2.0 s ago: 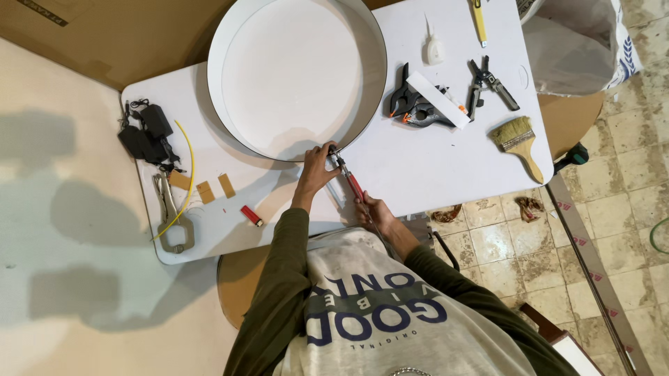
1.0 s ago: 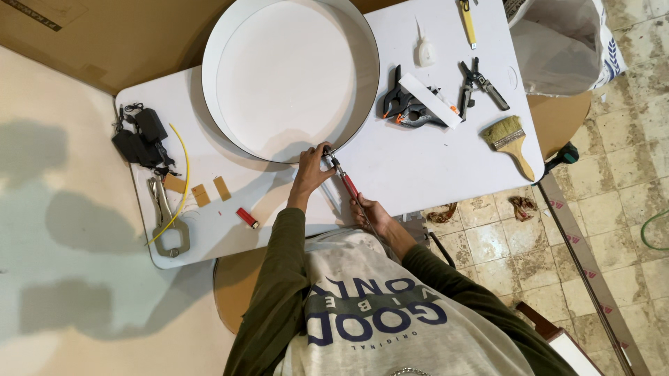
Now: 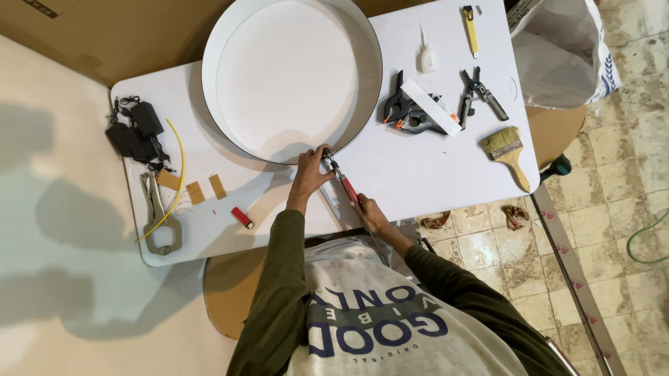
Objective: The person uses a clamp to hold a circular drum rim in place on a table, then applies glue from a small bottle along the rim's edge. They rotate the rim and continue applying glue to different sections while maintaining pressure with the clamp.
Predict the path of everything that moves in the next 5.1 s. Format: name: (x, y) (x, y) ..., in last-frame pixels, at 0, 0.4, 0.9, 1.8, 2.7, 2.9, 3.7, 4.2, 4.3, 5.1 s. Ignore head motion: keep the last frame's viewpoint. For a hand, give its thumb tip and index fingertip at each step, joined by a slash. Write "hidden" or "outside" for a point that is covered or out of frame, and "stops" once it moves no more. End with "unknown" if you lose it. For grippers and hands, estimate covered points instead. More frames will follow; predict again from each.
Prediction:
round drum shell with black rim: (292, 78) (291, 78) (291, 77) (289, 75) (280, 70) (280, 65) stops
bar clamp with red handle: (346, 186) (345, 184) (343, 186) (348, 187) (366, 151) (365, 147) (361, 152) (363, 157) stops
left hand: (335, 173)/(330, 148) (335, 172)/(330, 147) (334, 172)/(330, 147) (319, 157)/(321, 154) (325, 116)/(326, 114) (324, 113)/(325, 111) (322, 116)/(324, 116) (325, 122)/(325, 120) (324, 120)/(324, 118) (328, 125)/(328, 123)
right hand: (349, 200)/(354, 205) (353, 199)/(350, 205) (353, 196)/(348, 206) (376, 240)/(371, 228) (341, 135)/(337, 123) (333, 123)/(326, 110) (330, 126)/(326, 123) (358, 173)/(368, 169) (357, 170)/(370, 166) (365, 159)/(369, 180)

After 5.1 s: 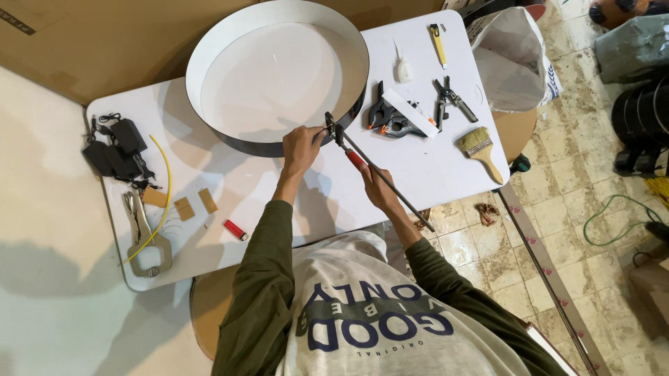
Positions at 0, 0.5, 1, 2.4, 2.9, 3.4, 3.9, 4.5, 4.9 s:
round drum shell with black rim: (278, 77) (276, 78) (277, 78) (292, 63) (311, 61) (287, 58) (254, 68) (207, 51) (225, 34)
bar clamp with red handle: (359, 161) (356, 161) (357, 164) (356, 144) (388, 113) outside outside outside outside
small white glue bottle with long nozzle: (426, 115) (426, 115) (426, 115) (437, 115) (421, 119) (429, 85) outside outside outside
left hand: (324, 132)/(322, 130) (323, 131)/(321, 130) (322, 133)/(320, 132) (320, 105)/(317, 108) (338, 73)/(336, 79) (259, 23)/(264, 24) outside outside outside
right hand: (362, 161)/(366, 181) (363, 162)/(360, 178) (369, 160)/(360, 180) (432, 127)/(429, 122) (411, 130)/(415, 127) (420, 84)/(425, 83) outside/(324, 3) outside outside

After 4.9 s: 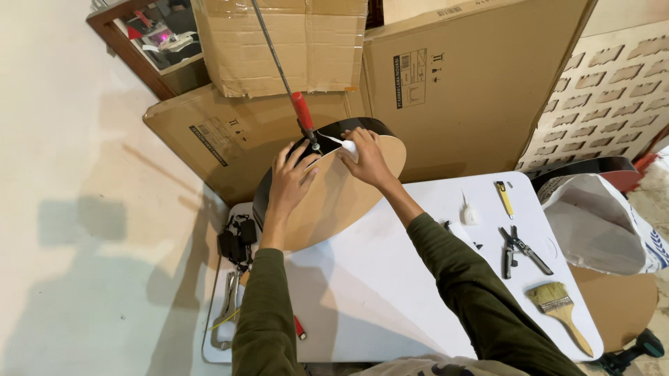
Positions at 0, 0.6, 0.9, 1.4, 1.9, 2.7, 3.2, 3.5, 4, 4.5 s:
round drum shell with black rim: (330, 185) (331, 177) (334, 178) (342, 179) (336, 179) (335, 178) (329, 181) (329, 176) (324, 172) (323, 172)
bar clamp with red handle: (301, 111) (314, 106) (313, 115) (332, 117) (303, 122) (310, 118) (298, 126) (310, 127) stops
small white glue bottle with long nozzle: (347, 147) (375, 137) (393, 138) (367, 142) (358, 144) (368, 135) (374, 138) (359, 137) (369, 133) (380, 150)
left hand: (317, 167)/(319, 156) (326, 162)/(329, 151) (325, 170)/(329, 155) (334, 167)/(323, 165) (319, 176)/(321, 165) (321, 173)/(324, 162) (315, 176)/(318, 165) (323, 174)/(324, 163) stops
right hand: (337, 156)/(346, 145) (368, 148)/(368, 144) (382, 149)/(383, 144) (353, 153)/(365, 146) (341, 158)/(352, 149) (366, 139)/(366, 146) (367, 142)/(369, 141) (343, 154)/(355, 140) (353, 138)/(363, 133) (375, 155)/(372, 145)

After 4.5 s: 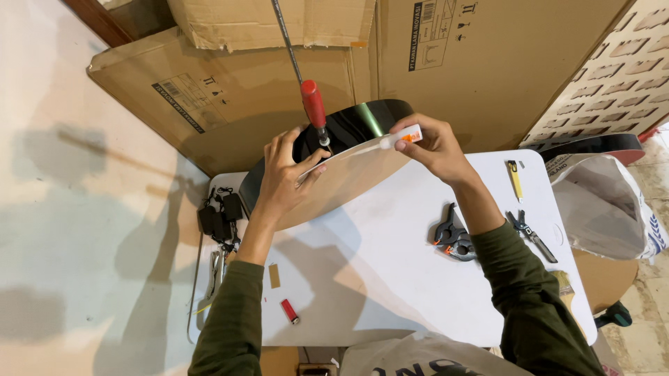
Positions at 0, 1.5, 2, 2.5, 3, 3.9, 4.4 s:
round drum shell with black rim: (330, 165) (339, 172) (338, 169) (338, 165) (350, 165) stops
bar clamp with red handle: (313, 106) (325, 106) (330, 100) (349, 92) (379, 95) (388, 98) (395, 101)
small white glue bottle with long nozzle: (401, 137) (423, 145) (434, 136) (451, 125) (474, 127) (482, 128) (417, 115)
left hand: (326, 165)/(329, 156) (337, 168)/(338, 158) (345, 163)/(347, 151) (363, 151)/(361, 140) (379, 152)/(378, 143) (382, 154)/(384, 145) (380, 159)/(381, 144)
right hand: (397, 146)/(394, 133) (418, 143)/(413, 138) (438, 132)/(431, 125) (454, 128)/(448, 117) (478, 134)/(470, 119) (487, 136)/(478, 120) (415, 113)/(425, 102)

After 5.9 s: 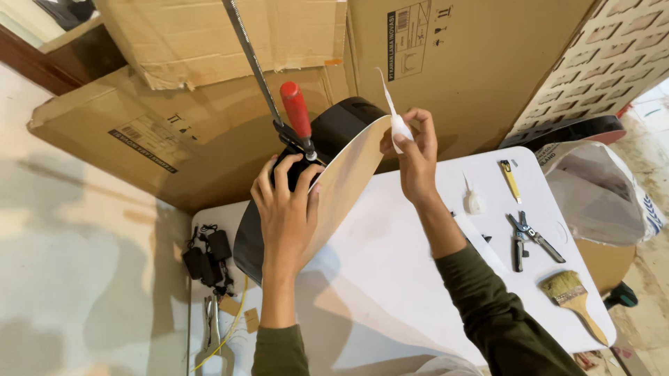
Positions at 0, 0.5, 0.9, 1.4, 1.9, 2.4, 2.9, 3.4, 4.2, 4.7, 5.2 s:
round drum shell with black rim: (311, 190) (323, 204) (327, 204) (323, 207) (327, 208) (327, 207) (329, 207) (327, 205) (327, 203) (325, 202) (322, 201)
bar clamp with red handle: (294, 111) (287, 111) (296, 112) (286, 108) (285, 110) (285, 110) (287, 111) (285, 107) (286, 103) (278, 104) (274, 103)
small white glue bottle with long nozzle: (400, 129) (425, 159) (403, 163) (400, 161) (386, 171) (384, 179) (382, 181) (381, 180) (376, 180) (373, 180) (370, 177)
right hand: (399, 134)/(407, 118) (426, 166)/(415, 150) (402, 169)/(390, 156) (400, 170)/(391, 157) (385, 180)/(377, 165) (380, 189)/(373, 174) (380, 188)/(375, 175) (380, 187)/(375, 176) (376, 187)/(369, 175) (372, 186)/(367, 175) (369, 185)/(364, 174)

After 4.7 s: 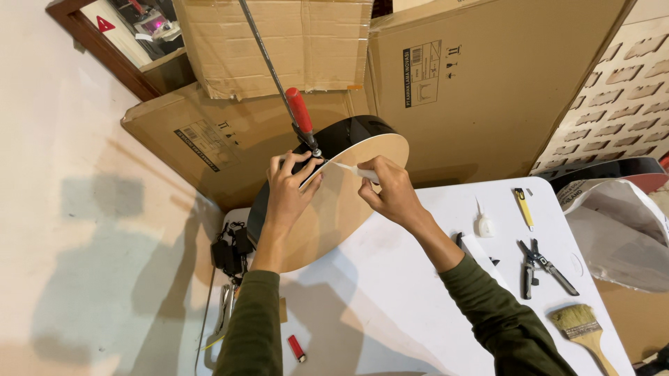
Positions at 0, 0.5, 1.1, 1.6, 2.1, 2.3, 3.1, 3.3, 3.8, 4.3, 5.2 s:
small white glue bottle with long nozzle: (366, 173) (364, 171) (364, 171) (363, 171) (361, 172) (361, 172) (390, 189) (407, 220) (429, 215) hidden hidden
right hand: (365, 179)/(360, 169) (363, 178)/(359, 169) (363, 177)/(358, 168) (363, 177)/(357, 169) (359, 177)/(355, 170) (359, 177)/(355, 169) (386, 196)/(383, 186) (400, 225)/(395, 227) (423, 213)/(400, 220) outside (442, 236)/(437, 259)

